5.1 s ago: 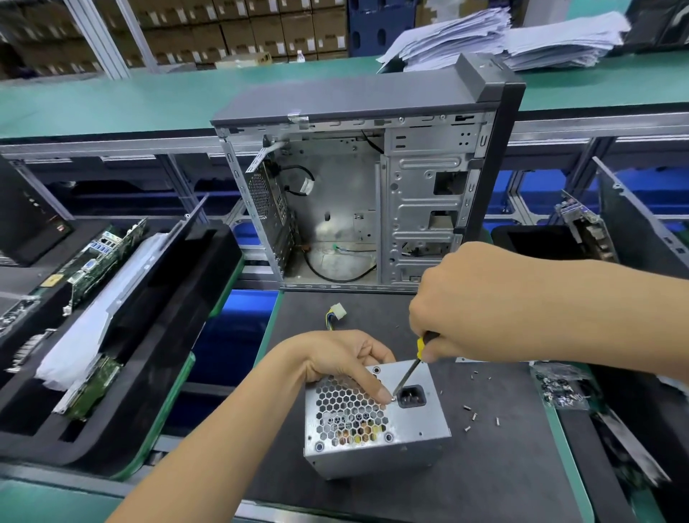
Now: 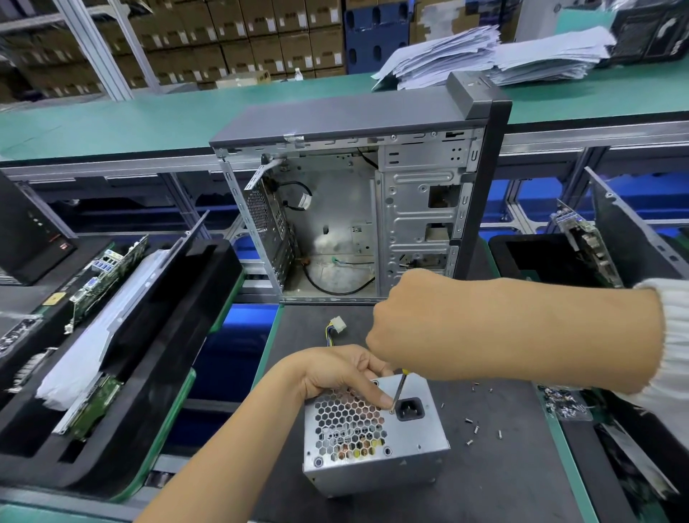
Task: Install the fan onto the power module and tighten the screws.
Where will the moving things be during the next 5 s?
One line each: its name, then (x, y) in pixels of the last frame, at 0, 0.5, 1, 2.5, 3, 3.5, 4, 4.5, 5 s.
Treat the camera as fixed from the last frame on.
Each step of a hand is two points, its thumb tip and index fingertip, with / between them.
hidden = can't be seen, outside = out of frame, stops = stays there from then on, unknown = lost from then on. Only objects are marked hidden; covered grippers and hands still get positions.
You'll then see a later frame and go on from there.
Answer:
yellow-handled screwdriver: hidden (410, 371) (409, 370) (396, 374) (397, 387) (397, 380) (440, 289) (540, 289) (554, 290)
black cooling fan: hidden hidden hidden hidden hidden hidden (475, 327) (501, 309) (500, 315)
left hand: (384, 408)/(397, 400) (385, 408)/(397, 395) (385, 407)/(396, 398) (390, 408)/(402, 399) (387, 405)/(398, 397) (387, 411)/(399, 397) (405, 314)/(405, 324) (481, 305)/(481, 304) (488, 344)/(478, 306)

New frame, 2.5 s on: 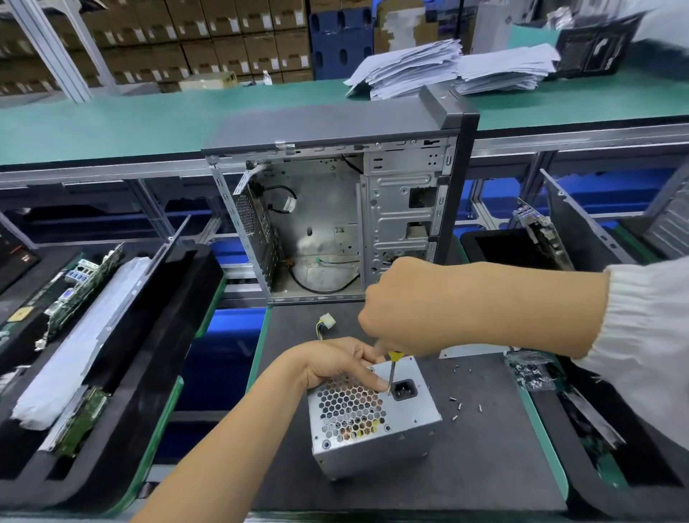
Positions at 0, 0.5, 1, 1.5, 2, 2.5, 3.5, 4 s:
yellow-handled screwdriver: (395, 356) (394, 369) (394, 363) (429, 279) (509, 277) (520, 278) (460, 235) (426, 304)
black cooling fan: hidden hidden hidden (460, 310) (477, 296) (475, 303) (391, 252) (379, 315)
left hand: (386, 391)/(396, 382) (383, 389)/(393, 379) (384, 393)/(392, 382) (395, 305)/(395, 315) (459, 295)/(458, 294) (465, 330)/(455, 296) (402, 291)/(368, 241) (306, 360)/(292, 396)
right hand: (377, 325)/(388, 321) (391, 338)/(386, 334) (392, 338)/(388, 335) (417, 281)/(455, 287) (497, 287)/(524, 299) (514, 288)/(535, 299) (435, 234)/(431, 248) (401, 308)/(411, 323)

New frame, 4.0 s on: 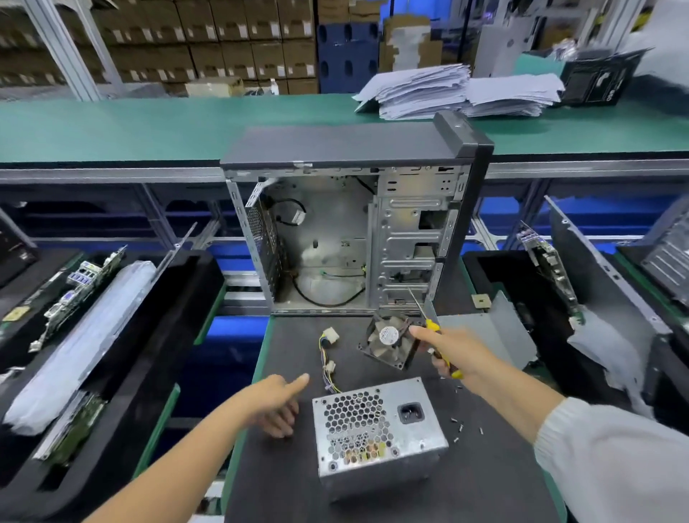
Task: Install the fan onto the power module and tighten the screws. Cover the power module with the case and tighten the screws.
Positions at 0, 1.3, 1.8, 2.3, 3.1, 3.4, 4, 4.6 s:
yellow-handled screwdriver: (433, 327) (421, 355) (388, 379) (369, 410) (407, 389) (413, 413) (406, 402) (408, 407)
silver power supply module: (379, 435) (359, 422) (355, 420) (350, 410) (350, 410) (352, 414) stops
black cooling fan: (389, 338) (375, 354) (345, 390) (332, 424) (356, 428) (354, 426) hidden hidden
left hand: (310, 376)/(295, 412) (322, 359)/(314, 360) (321, 353)/(314, 353) (329, 417)/(326, 420) (348, 437)/(346, 434) (376, 398)/(367, 405) (388, 406)/(396, 402) (380, 401)/(389, 402)
right hand: (409, 330)/(418, 345) (403, 346)/(407, 369) (370, 381)/(370, 385) (351, 427)/(353, 419) (393, 405)/(394, 408) (404, 437)/(409, 431) (393, 416)/(403, 416) (390, 419)/(400, 420)

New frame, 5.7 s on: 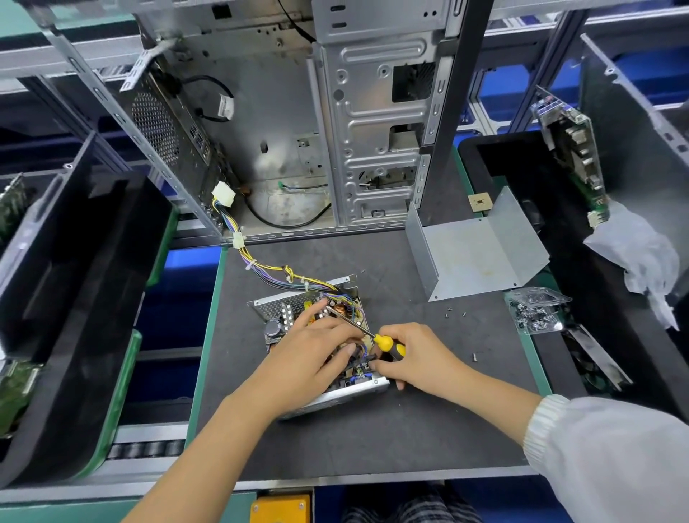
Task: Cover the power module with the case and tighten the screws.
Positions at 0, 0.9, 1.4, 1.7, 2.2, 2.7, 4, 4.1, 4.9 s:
yellow-handled screwdriver: (384, 343) (383, 347) (395, 373) (394, 353) (384, 278) (377, 265) (374, 267) (374, 267) (390, 265)
silver power supply module: (321, 354) (321, 354) (318, 353) (316, 350) (330, 349) (329, 336) stops
black cooling fan: hidden hidden (308, 394) (303, 401) (298, 355) (297, 331) stops
left hand: (351, 340)/(364, 338) (348, 337)/(364, 340) (292, 414)/(289, 378) (278, 408)/(279, 377) (259, 341)/(287, 343) (262, 322)/(289, 324) (262, 320)/(282, 304) (261, 320)/(283, 306) (261, 318)/(288, 307)
right hand: (371, 363)/(381, 361) (370, 366)/(379, 366) (368, 398)/(380, 386) (367, 373)/(401, 373) (352, 293)/(397, 303) (350, 275)/(387, 292) (349, 276)/(367, 300) (348, 275)/(365, 300) (362, 267)/(386, 297)

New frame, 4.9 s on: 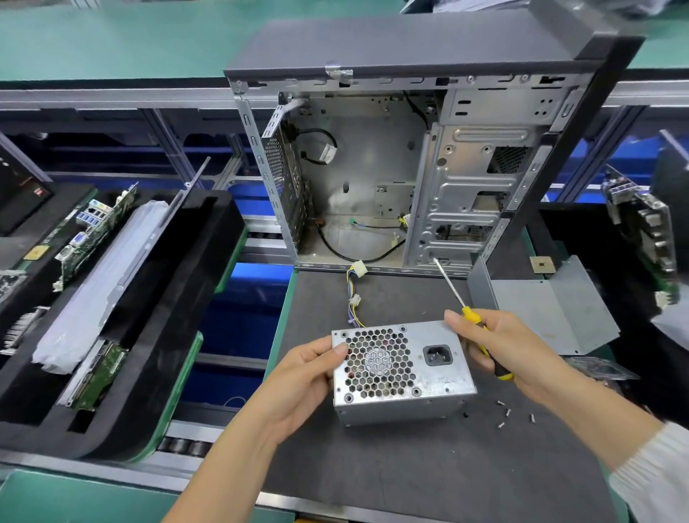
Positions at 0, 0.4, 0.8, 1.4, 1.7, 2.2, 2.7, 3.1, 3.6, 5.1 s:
yellow-handled screwdriver: (472, 316) (542, 383) (509, 389) (452, 286) (351, 305) (350, 313) (347, 304) (345, 302) (370, 289) (347, 293)
small silver screw: hidden hidden hidden (426, 311) (338, 333) (339, 337) (337, 342) (338, 342) (343, 335) (339, 343)
right hand: (445, 314)/(462, 345) (520, 395)/(530, 404) (491, 403)/(505, 406) (422, 305)/(430, 314) (331, 329)/(341, 329) (330, 329)/(346, 321) (330, 344)/(338, 331) (330, 345)/(343, 335) (369, 307)/(368, 285) (355, 256)/(345, 256)

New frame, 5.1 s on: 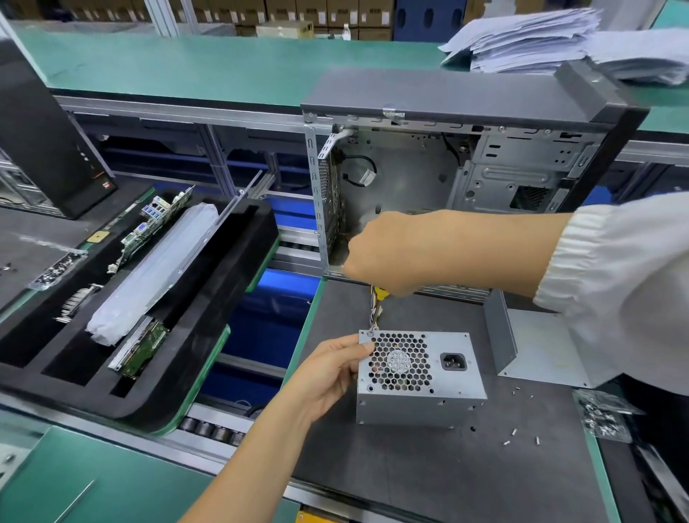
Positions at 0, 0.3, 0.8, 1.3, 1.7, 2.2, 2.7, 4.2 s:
yellow-handled screwdriver: (380, 293) (375, 309) (375, 307) (375, 308) (376, 308) (378, 301) (387, 302) (492, 388)
left hand: (371, 349)/(388, 342) (372, 347)/(389, 342) (374, 347)/(390, 342) (373, 348)/(389, 341) (370, 347)/(384, 342) (373, 348)/(387, 341) (372, 348)/(387, 340) (417, 351)/(422, 345)
right hand: (391, 263)/(382, 263) (373, 283)/(370, 277) (372, 301)/(373, 280) (376, 302)/(376, 280) (381, 262)/(376, 275) (386, 273)/(384, 275) (398, 306)/(398, 283) (481, 396)/(501, 405)

